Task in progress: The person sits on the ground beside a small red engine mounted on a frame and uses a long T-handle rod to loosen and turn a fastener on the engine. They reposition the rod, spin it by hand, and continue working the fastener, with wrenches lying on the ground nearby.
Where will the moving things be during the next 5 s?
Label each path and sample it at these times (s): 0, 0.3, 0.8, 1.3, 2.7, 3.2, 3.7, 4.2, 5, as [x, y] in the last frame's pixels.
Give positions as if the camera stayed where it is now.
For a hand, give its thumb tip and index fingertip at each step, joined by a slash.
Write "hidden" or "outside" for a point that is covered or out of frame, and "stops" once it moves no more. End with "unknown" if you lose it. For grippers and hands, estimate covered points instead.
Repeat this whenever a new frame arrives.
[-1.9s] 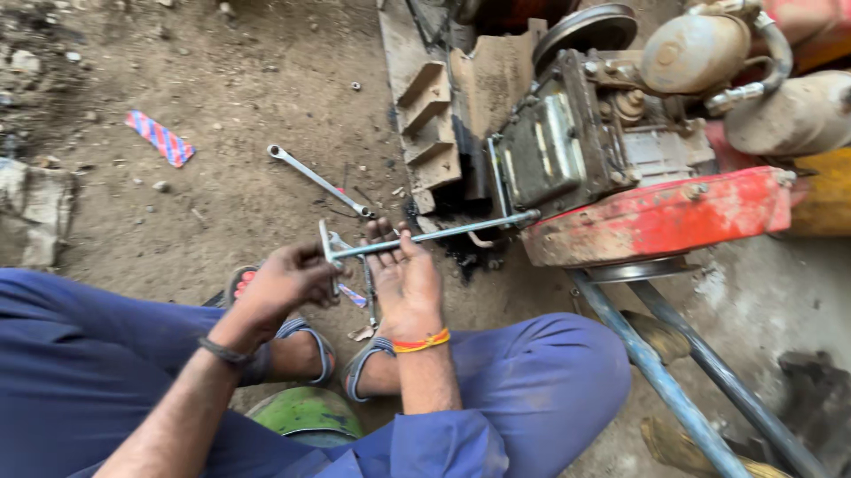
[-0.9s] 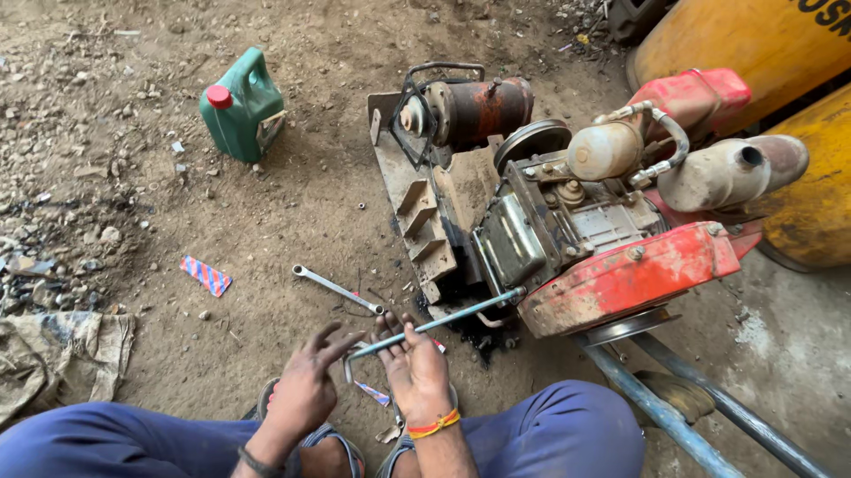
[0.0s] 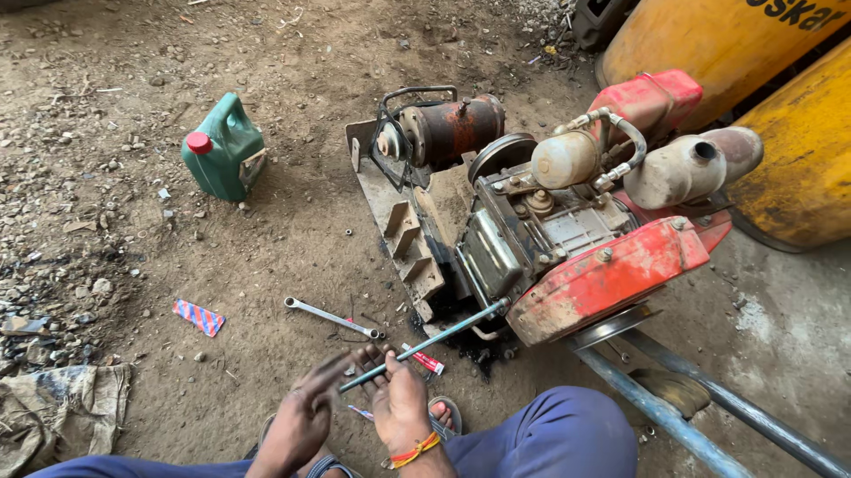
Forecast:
long metal T-handle socket wrench: [423, 345] [423, 346] [428, 338] [426, 339] [369, 322] [344, 263] [376, 294] [394, 296] [408, 281]
left hand: [324, 388]/[344, 367] [346, 401]/[355, 406] [340, 400]/[349, 379] [349, 381]/[357, 374] [252, 349]/[273, 351] [244, 262]/[234, 235] [308, 303]/[287, 332] [319, 317]/[300, 342] [339, 314]/[334, 308]
right hand: [391, 355]/[385, 350] [394, 354]/[389, 348] [401, 340]/[394, 336] [402, 343]/[392, 338] [371, 319]/[360, 311] [362, 256]/[343, 258] [389, 281]/[375, 287] [404, 284]/[394, 291] [427, 274]/[416, 278]

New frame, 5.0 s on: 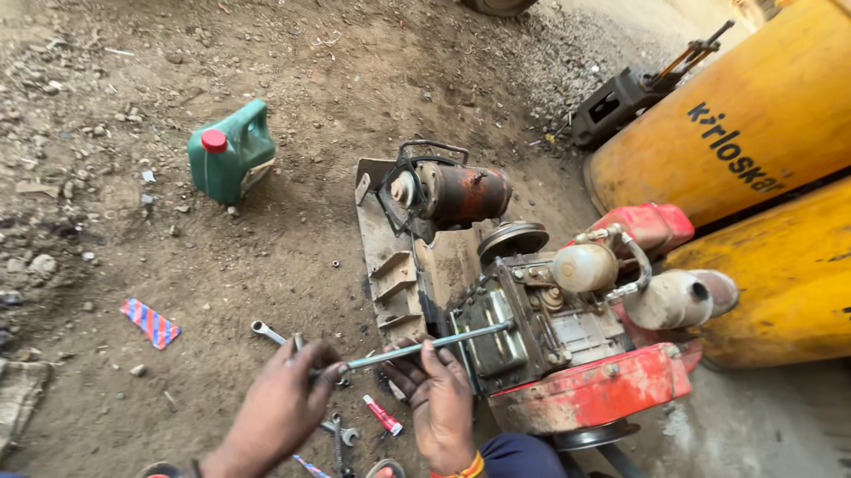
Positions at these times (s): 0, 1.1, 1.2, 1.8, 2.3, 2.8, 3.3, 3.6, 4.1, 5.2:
long metal T-handle socket wrench: [412, 349] [410, 360] [408, 358] [410, 358] [409, 362] [408, 359] [410, 359] [409, 357] [411, 357] [394, 338]
left hand: [338, 371]/[331, 361] [303, 386]/[307, 373] [284, 389]/[277, 399] [301, 382]/[285, 351] [286, 390]/[284, 405] [289, 388]/[291, 405] [286, 387]/[285, 425] [280, 396]/[288, 371] [324, 403]/[330, 375] [296, 371]/[298, 388]
right hand: [432, 345]/[418, 346] [406, 352]/[390, 359] [406, 350]/[390, 358] [392, 356]/[374, 362] [396, 357]/[380, 363] [403, 353]/[389, 357] [405, 350]/[390, 356] [410, 348]/[395, 354] [415, 347]/[400, 350] [431, 327]/[415, 320]

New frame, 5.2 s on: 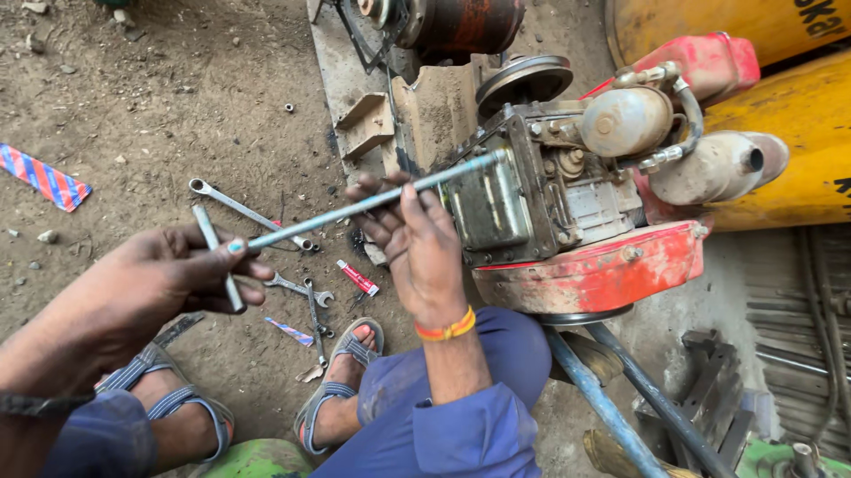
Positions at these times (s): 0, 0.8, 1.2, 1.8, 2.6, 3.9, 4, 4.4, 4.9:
long metal T-handle socket wrench: [366, 204] [370, 168] [372, 164] [360, 161] [364, 161] [350, 157] [354, 162] stops
left hand: [239, 243]/[247, 263] [210, 233]/[227, 190] [215, 234]/[241, 182] [225, 214]/[233, 191] [195, 179]/[203, 157] [198, 191]/[217, 149] [184, 185]/[205, 144] [190, 191]/[206, 139] [217, 182]/[234, 178]
right hand: [413, 191]/[392, 182] [374, 178]/[347, 173] [368, 166]/[344, 162] [377, 140]/[345, 147] [378, 141]/[350, 146] [380, 137]/[338, 138] [381, 138]/[341, 141] [385, 137]/[342, 138] [389, 136]/[345, 135]

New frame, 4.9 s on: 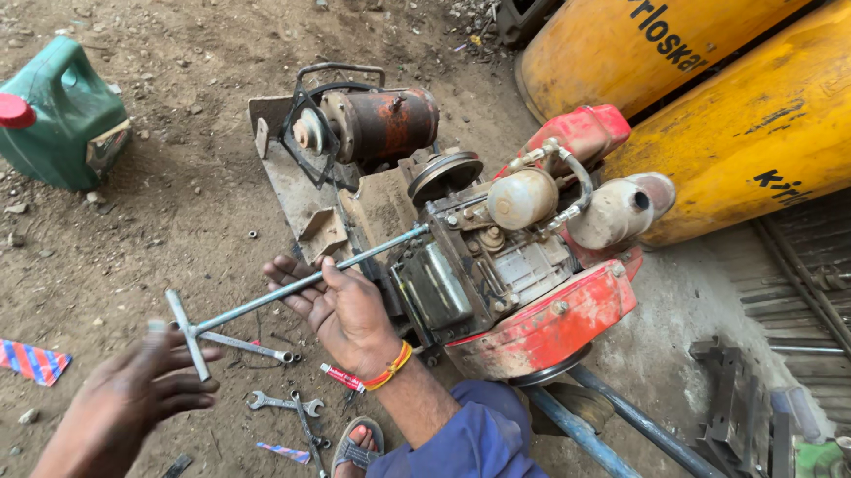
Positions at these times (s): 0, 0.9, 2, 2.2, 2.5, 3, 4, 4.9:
long metal T-handle socket wrench: [311, 280] [319, 277] [312, 277] [322, 279] [312, 277] [295, 290] [312, 295] [322, 287]
left hand: [185, 331]/[201, 321] [211, 346]/[221, 301] [197, 302]/[237, 304] [211, 308]/[244, 312] [219, 319]/[215, 305] [195, 329]/[204, 337] [217, 333]/[234, 350] [208, 351]/[223, 321]
right hand: [332, 254]/[293, 263] [343, 252]/[316, 257] [348, 250]/[338, 258] [352, 251]/[343, 255] [364, 243]/[351, 247] [332, 265]/[318, 269] [349, 269]/[340, 274] [310, 283]/[300, 288]

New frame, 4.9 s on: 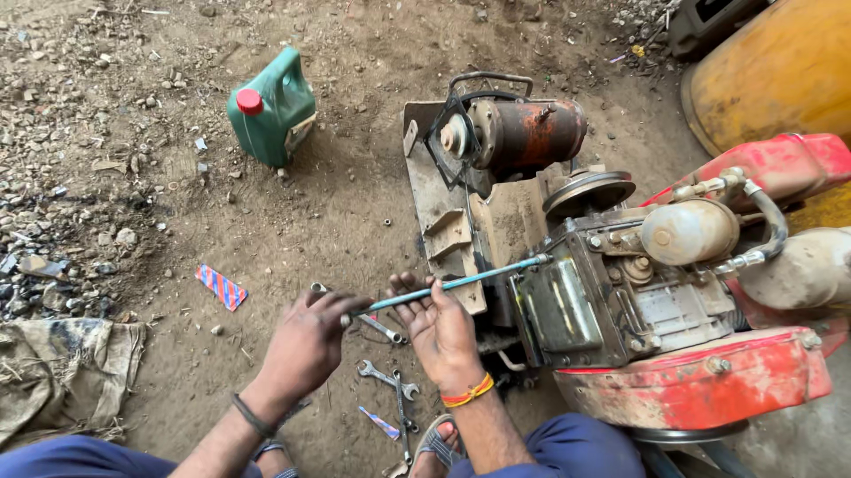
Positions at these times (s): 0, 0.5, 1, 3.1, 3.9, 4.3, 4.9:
long metal T-handle socket wrench: [449, 284] [447, 281] [451, 283] [420, 264] [474, 256] [474, 263] [468, 268]
left hand: [349, 317]/[364, 295] [307, 299]/[323, 281] [327, 299]/[340, 305] [355, 265]/[377, 267] [385, 301]/[383, 283] [370, 282]/[379, 280] [351, 279]/[352, 266]
right hand: [438, 278]/[429, 280] [442, 272]/[426, 274] [446, 273]/[435, 277] [466, 230]/[460, 235] [472, 247]/[463, 248] stops

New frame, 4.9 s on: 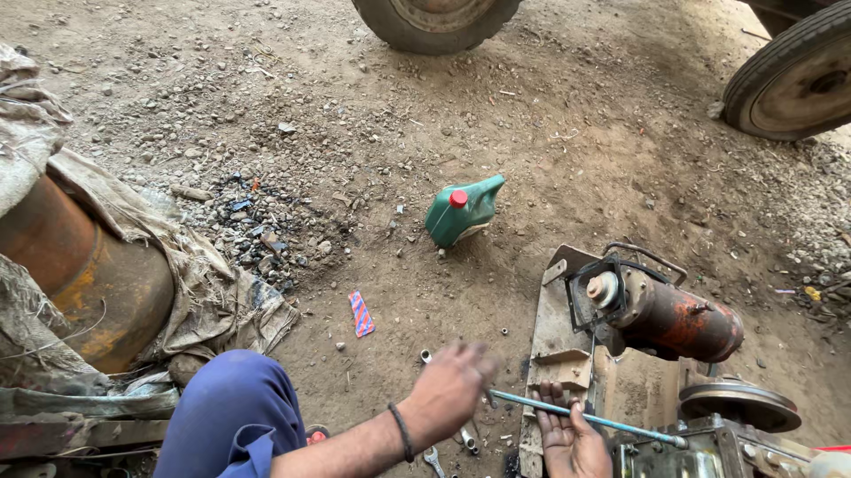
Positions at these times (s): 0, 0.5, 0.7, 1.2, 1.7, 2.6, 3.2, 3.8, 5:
long metal T-handle socket wrench: [585, 417] [588, 414] [589, 411] [589, 417] [571, 416] [530, 415] [544, 426] [536, 429] [547, 427]
left hand: [489, 369]/[491, 358] [478, 368]/[471, 394] [487, 383]/[482, 393] [485, 380]/[493, 364] [477, 399]/[487, 362] [458, 383]/[455, 386] [459, 393]/[463, 406] [450, 408]/[455, 405] [458, 395]/[455, 429]
right hand: [580, 401]/[573, 397] [582, 402]/[567, 390] [581, 401]/[569, 389] [581, 403]/[570, 393] [573, 409]/[563, 396] [556, 415]/[545, 408] [566, 422]/[559, 418] [554, 421]/[542, 415] [540, 415]/[530, 413]

